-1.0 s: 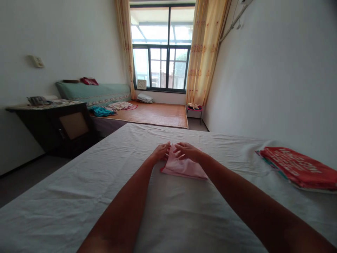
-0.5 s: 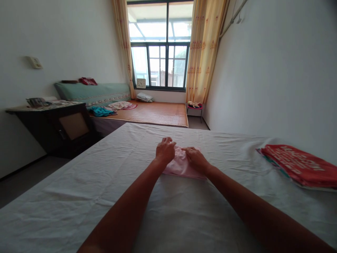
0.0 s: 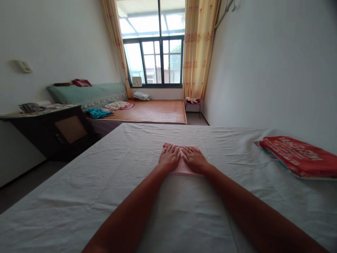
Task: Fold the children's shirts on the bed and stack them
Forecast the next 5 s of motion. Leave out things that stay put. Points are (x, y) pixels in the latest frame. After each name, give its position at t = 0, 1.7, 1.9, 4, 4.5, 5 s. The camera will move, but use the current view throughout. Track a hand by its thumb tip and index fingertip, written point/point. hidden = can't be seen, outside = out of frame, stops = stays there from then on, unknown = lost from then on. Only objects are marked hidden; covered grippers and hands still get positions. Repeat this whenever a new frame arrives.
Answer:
light pink shirt: (182, 162) (307, 147) (303, 147) hidden hidden (131, 162)
red shirt with white lettering: (298, 155) (298, 155) (298, 155) hidden hidden (147, 145)
green and pink striped shirt: (278, 162) (278, 162) (278, 162) hidden hidden (158, 140)
right hand: (184, 156)/(182, 149) (330, 147)/(327, 151) outside unknown

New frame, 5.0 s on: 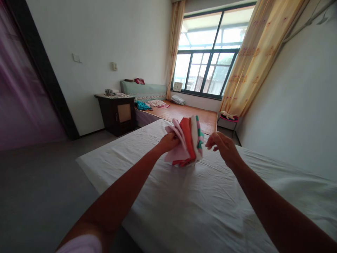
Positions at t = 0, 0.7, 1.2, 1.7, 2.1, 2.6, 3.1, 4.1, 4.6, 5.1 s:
light pink shirt: (178, 145) (164, 147) (154, 118) (148, 141) stops
red shirt with white lettering: (187, 139) (173, 146) (167, 146) (166, 147) (169, 141) (160, 144) (167, 132) (154, 123) stops
orange shirt: (192, 139) (177, 146) (176, 141) (176, 141) (176, 141) (183, 147) (183, 147) (170, 132) (162, 149) (162, 149)
white shirt with black lettering: (195, 138) (181, 145) (182, 146) (177, 145) (192, 153) (192, 153) (192, 153) (192, 153) (188, 158) (199, 135)
green and pink striped shirt: (200, 138) (187, 150) (206, 134) (206, 144) stops
left hand: (182, 140)/(183, 138) (166, 144)/(166, 145) (147, 116)/(147, 116) (165, 147)/(165, 150) (164, 135)/(163, 138) (151, 131)/(150, 133) (159, 112)/(159, 114) (155, 120)/(154, 119) (161, 130)/(163, 129) (162, 129)/(164, 129)
right hand: (211, 136)/(210, 141) (187, 148)/(186, 147) (216, 123)/(216, 121) (178, 150)/(176, 151) (188, 134)/(188, 135) (185, 152)/(184, 145) (188, 145)/(188, 146) (182, 138)/(182, 138) (191, 151)/(188, 151) (202, 117)/(204, 117)

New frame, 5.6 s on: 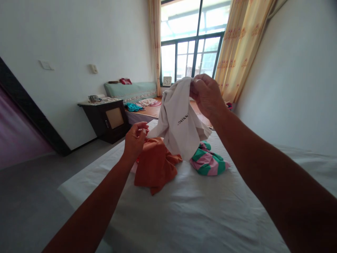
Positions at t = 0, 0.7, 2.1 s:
red shirt with white lettering: (143, 131) (143, 131) (147, 137)
white shirt with black lettering: (180, 119) (174, 152) (174, 164)
green and pink striped shirt: (208, 161) (206, 140) (164, 140)
left hand: (146, 131)/(147, 125) (147, 139)/(149, 137) (155, 146)/(152, 137)
right hand: (187, 90)/(184, 93) (206, 114)/(206, 114) (172, 154)/(169, 138)

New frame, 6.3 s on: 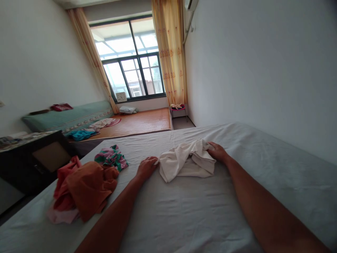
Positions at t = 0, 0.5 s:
white shirt with black lettering: (186, 161) (176, 161)
right hand: (206, 151)/(205, 143) (209, 142)/(211, 139)

